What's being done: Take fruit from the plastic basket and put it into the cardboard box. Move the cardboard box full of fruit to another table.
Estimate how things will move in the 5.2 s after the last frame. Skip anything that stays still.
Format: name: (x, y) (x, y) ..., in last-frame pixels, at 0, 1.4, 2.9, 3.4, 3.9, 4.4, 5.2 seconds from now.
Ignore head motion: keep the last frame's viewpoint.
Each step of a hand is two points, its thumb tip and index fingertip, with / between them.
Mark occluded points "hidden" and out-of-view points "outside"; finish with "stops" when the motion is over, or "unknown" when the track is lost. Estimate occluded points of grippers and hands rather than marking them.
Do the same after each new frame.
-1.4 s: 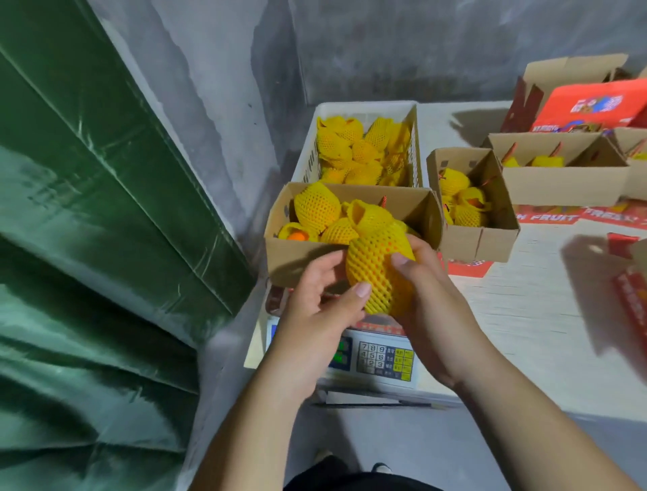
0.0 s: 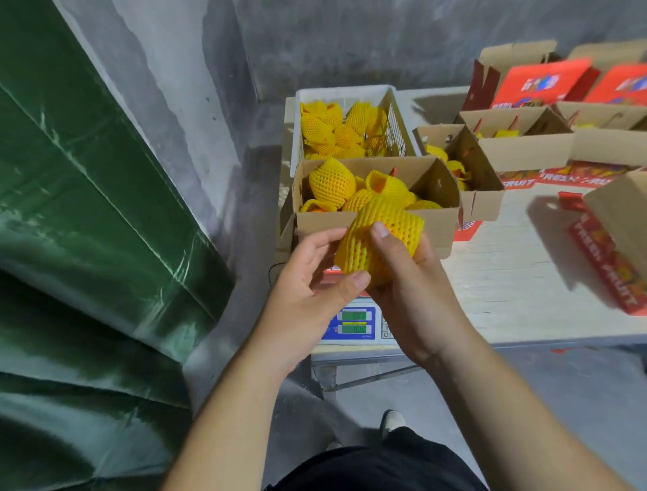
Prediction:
cardboard fruit box: (376, 208) (371, 238) (497, 278) (555, 281) (556, 256) (546, 256) (581, 252)
left hand: (366, 272)/(349, 231) (308, 193)/(298, 171) (455, 195)/(463, 166) (525, 219)/(532, 205) (572, 182)/(582, 172) (573, 243)/(566, 224) (529, 212)/(537, 195)
right hand: (374, 228)/(369, 215) (416, 148)/(426, 126) (642, 269)/(630, 238) outside outside outside (555, 224)/(544, 197)

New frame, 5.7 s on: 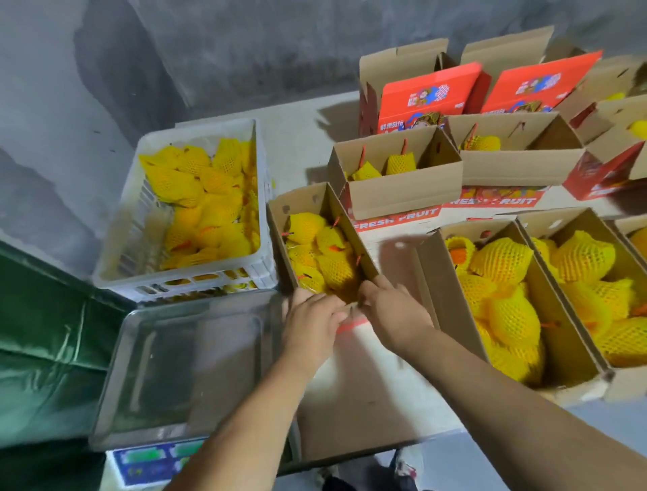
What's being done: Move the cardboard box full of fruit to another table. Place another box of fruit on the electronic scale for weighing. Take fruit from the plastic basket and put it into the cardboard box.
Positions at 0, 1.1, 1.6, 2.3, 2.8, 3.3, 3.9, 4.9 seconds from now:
cardboard fruit box: (323, 253) (384, 343) (315, 344) (191, 362) (159, 362) stops
left hand: (343, 310)/(342, 313) (336, 258)/(346, 249) (181, 357)/(185, 318) (25, 390)/(35, 398) (10, 437)/(21, 397) outside outside (129, 249)/(149, 247)
right hand: (363, 306)/(362, 300) (431, 415)/(446, 391) (456, 340)/(459, 281) (222, 316)/(234, 287) (178, 400)/(211, 341) outside/(182, 467) outside (223, 247)/(220, 224)

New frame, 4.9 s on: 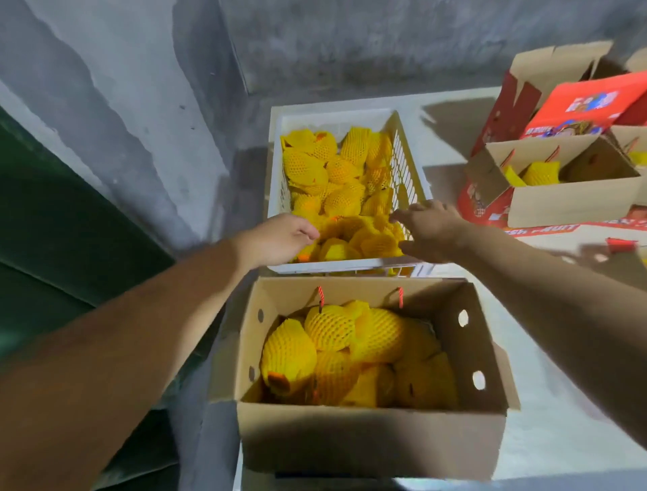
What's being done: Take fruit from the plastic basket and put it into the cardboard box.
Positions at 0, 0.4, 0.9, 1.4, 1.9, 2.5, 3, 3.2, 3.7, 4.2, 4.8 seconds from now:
fruit in yellow foam net: hidden hidden (346, 263) (391, 204) (305, 304) (426, 340) stops
fruit in yellow foam net: (380, 246) (379, 258) (378, 238) (433, 152) (421, 311) (517, 376) (381, 410) (374, 415) (384, 432) (376, 412) (353, 356)
left hand: (307, 234)/(318, 234) (331, 257)/(357, 247) (350, 259)/(340, 251) (414, 172)/(395, 168) (253, 309)/(278, 281) (358, 400)/(364, 370) outside/(325, 463) outside outside outside outside/(312, 487)
right hand: (399, 243)/(388, 218) (392, 260)/(364, 240) (381, 255)/(371, 216) (444, 138)/(437, 124) (416, 318)/(436, 293) (542, 409)/(562, 368) outside/(443, 425) outside outside outside/(414, 469) (396, 471)/(400, 393)

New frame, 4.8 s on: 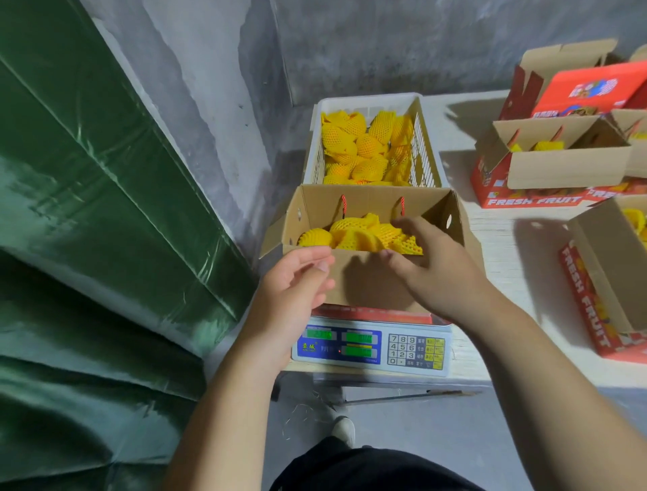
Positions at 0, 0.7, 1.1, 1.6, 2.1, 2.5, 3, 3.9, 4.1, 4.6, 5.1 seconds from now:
fruit in yellow foam net: hidden hidden hidden hidden (340, 197) (340, 197) (343, 196) (354, 179) (359, 184) (353, 121) (298, 176)
fruit in yellow foam net: hidden hidden hidden hidden (381, 204) (381, 204) (381, 204) (379, 207) (380, 204) (384, 124) (368, 193)
left hand: (322, 261)/(330, 249) (334, 252)/(343, 240) (327, 200)/(342, 189) (341, 154)/(348, 157) (339, 199)/(351, 189) (328, 207)/(338, 204) (340, 211)/(346, 194) (360, 186)/(364, 169) (364, 187)/(369, 174) (351, 85)/(357, 85) (290, 162)/(297, 169)
right hand: (381, 253)/(389, 220) (378, 264)/(377, 241) (374, 231)/(372, 212) (395, 170)/(388, 161) (395, 204)/(377, 186) (407, 220)/(389, 190) (397, 215)/(388, 188) (397, 211)/(375, 193) (390, 213)/(374, 185) (374, 119)/(372, 107) (360, 162)/(354, 163)

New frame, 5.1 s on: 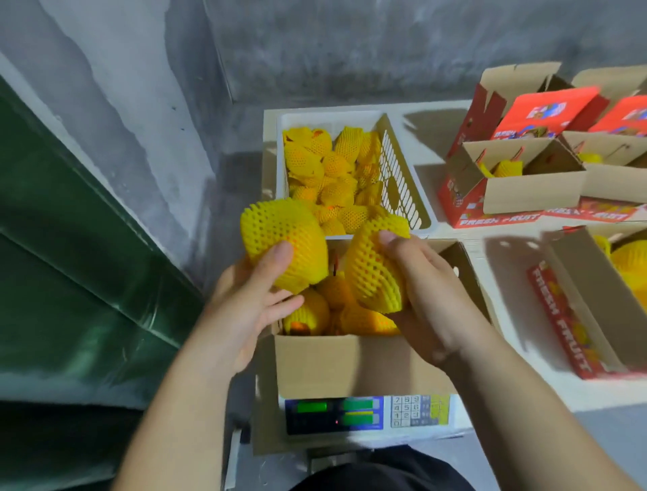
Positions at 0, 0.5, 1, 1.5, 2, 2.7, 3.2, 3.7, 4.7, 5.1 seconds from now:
fruit in yellow foam net: (285, 243) (354, 275) stops
fruit in yellow foam net: (377, 263) (421, 300) (394, 334) (401, 356) (436, 282) (423, 301) stops
left hand: (291, 253)/(282, 233) (341, 285)/(299, 238) (377, 426)/(358, 359) (401, 472)/(371, 380) (348, 444)/(356, 416) (296, 468)/(329, 446) (324, 432)/(338, 409) (291, 263)/(303, 245) (326, 216)/(330, 215) (338, 247)/(335, 246)
right hand: (377, 237)/(364, 234) (436, 279)/(420, 282) (428, 420)/(404, 359) (433, 446)/(402, 383) (502, 335)/(475, 306) (408, 437)/(402, 378) (345, 438)/(328, 385) (341, 305)/(334, 263) (372, 241)/(365, 234) (373, 266)/(353, 245)

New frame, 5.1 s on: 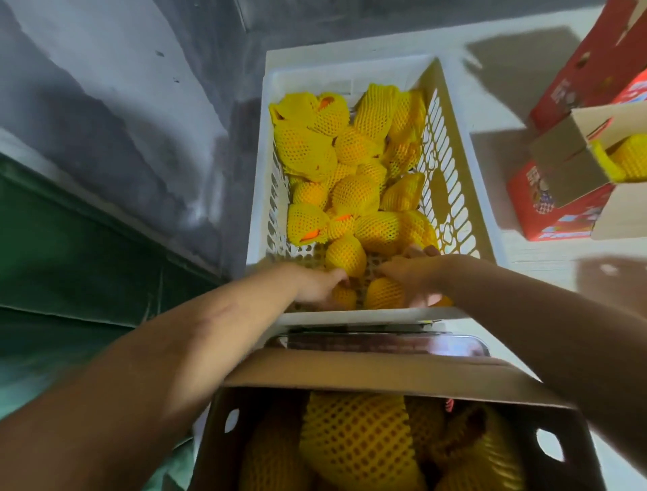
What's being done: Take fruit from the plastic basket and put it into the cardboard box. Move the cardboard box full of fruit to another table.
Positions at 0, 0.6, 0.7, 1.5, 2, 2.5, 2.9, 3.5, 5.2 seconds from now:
cardboard fruit box: (389, 425) (389, 425) (389, 425) (389, 425) (389, 425) (389, 425) (389, 425) (389, 425) (410, 487)
fruit in yellow foam net: (385, 294) (385, 288) (382, 286) (365, 202) outside outside stops
left hand: (348, 293)/(346, 281) (330, 279)/(336, 272) (327, 277)/(337, 272) (374, 289)/(346, 212) outside outside unknown
right hand: (400, 311)/(374, 271) (396, 310)/(373, 261) (395, 314)/(373, 262) (337, 268)/(351, 173) outside outside unknown

